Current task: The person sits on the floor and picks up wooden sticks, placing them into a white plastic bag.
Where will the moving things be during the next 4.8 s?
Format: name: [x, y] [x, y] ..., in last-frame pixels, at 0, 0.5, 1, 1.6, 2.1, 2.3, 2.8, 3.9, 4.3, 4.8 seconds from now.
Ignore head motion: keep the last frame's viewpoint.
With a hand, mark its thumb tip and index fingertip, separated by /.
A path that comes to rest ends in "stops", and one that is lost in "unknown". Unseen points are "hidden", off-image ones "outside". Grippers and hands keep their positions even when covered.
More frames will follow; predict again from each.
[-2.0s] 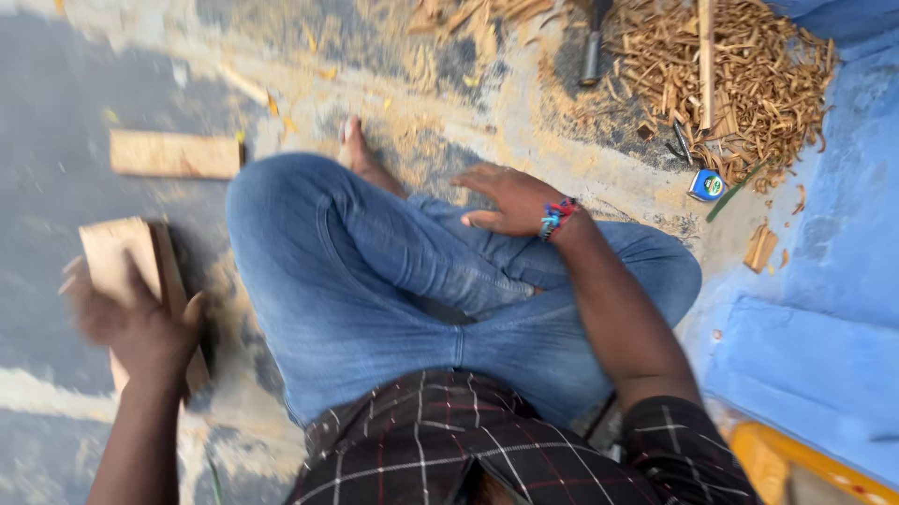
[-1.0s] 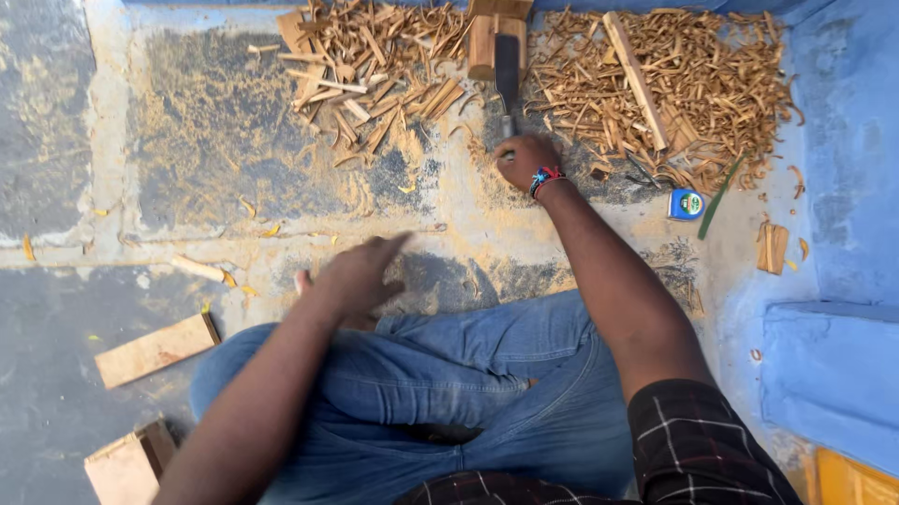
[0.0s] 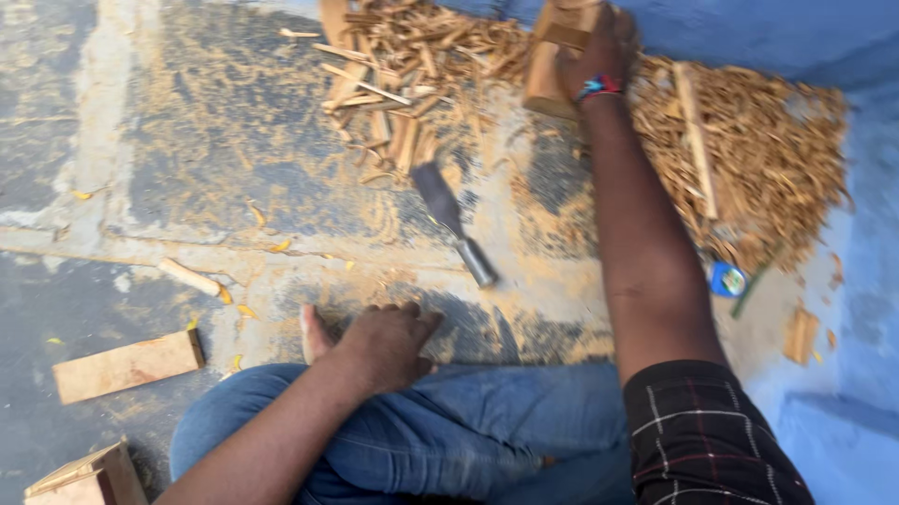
thick wooden block: [569, 24] [578, 11] [550, 90] [559, 168] [532, 166] [519, 176] [484, 224] outside outside outside
left hand: [432, 373]/[438, 316] [434, 366]/[438, 311] [436, 369]/[439, 314] [427, 377]/[433, 324] [422, 378]/[425, 324] [419, 375]/[422, 324] [420, 355]/[429, 307] [411, 392]/[422, 340] [307, 437]/[309, 405] outside
right hand: [555, 55]/[598, 6] [561, 27]/outside [523, 96]/[587, 53] [533, 190]/[567, 138] [551, 170]/[585, 143] [530, 192]/[525, 157] [484, 253]/[491, 177] outside outside [538, 296]/[539, 254]

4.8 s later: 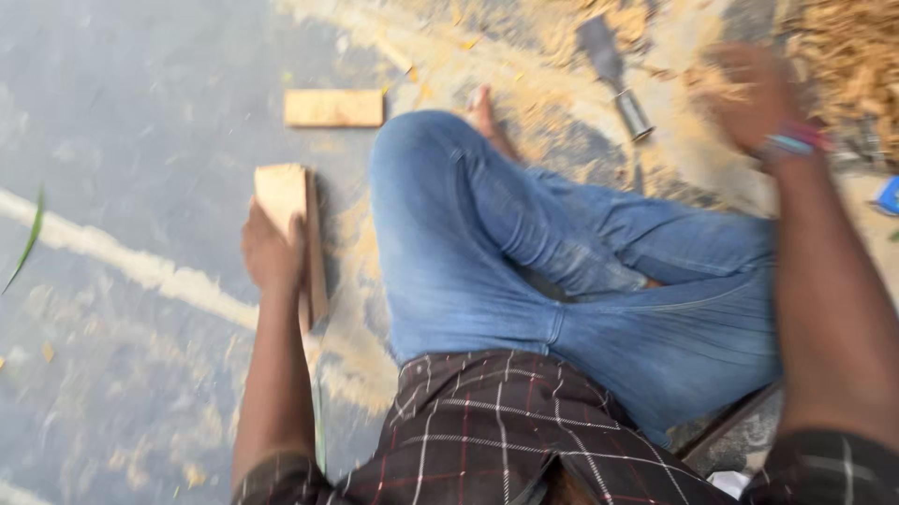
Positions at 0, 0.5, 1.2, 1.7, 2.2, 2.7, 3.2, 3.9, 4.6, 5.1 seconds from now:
wide metal chisel: [615, 80] [607, 130] [666, 144] stops
thick wooden block: [854, 484] [831, 477] stops
blue tape measure: [889, 196] [889, 196] [843, 204] hidden hidden hidden [704, 370] stops
long wooden stick: [893, 49] [893, 49] [893, 49] [893, 49] [893, 49] [893, 49] [893, 49] [869, 47] [896, 295] [889, 287]
flat wooden plank: [334, 108] [317, 120] hidden hidden hidden hidden hidden hidden hidden hidden
left hand: [297, 215]/[250, 200] [339, 154]/[334, 99] [399, 105]/[397, 88] [544, 58]/[559, 23] [581, 117]/[592, 90] [580, 140]/[606, 113] [595, 162]/[626, 147] [609, 172]/[643, 174] [601, 175]/[638, 167] [597, 187]/[636, 168]
right hand: [706, 108]/[722, 64] [609, 168]/[604, 162] [814, 210]/[842, 192] [808, 243]/[825, 246] [830, 201]/[836, 205] [816, 258]/[872, 244] [773, 275]/[768, 276] [806, 94]/[849, 93] [829, 305]/[875, 312] [824, 298]/[853, 299]

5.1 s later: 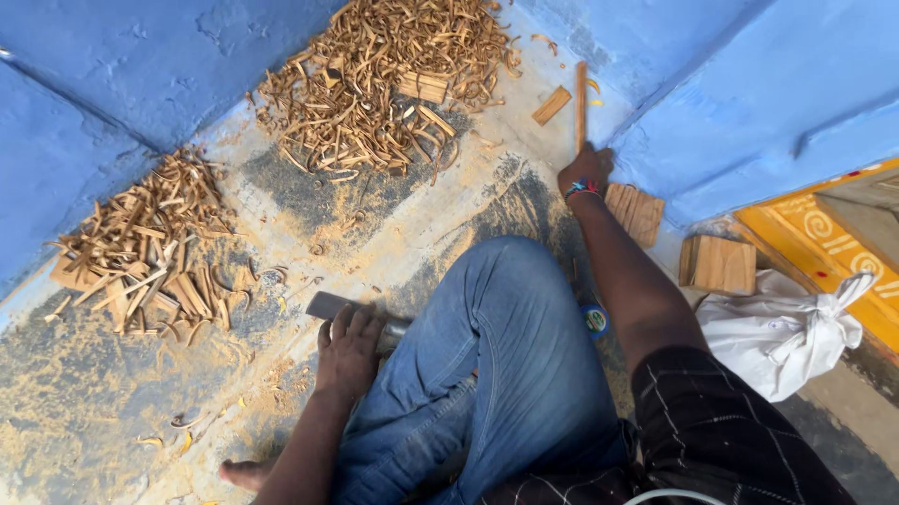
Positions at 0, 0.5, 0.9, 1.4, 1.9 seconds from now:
long wooden stick: [580, 112] [482, 94] [511, 46] outside hidden
small wood offcut: [552, 105] [446, 132] stops
left hand: [385, 353]/[383, 310] [382, 349]/[381, 307] [382, 340]/[384, 307] [387, 332]/[393, 302] [396, 333]/[408, 308]
right hand: [573, 163]/[581, 143] [535, 147]/[539, 127] [552, 126]/[559, 103] [531, 66]/[533, 43] [489, 16]/[495, 21]

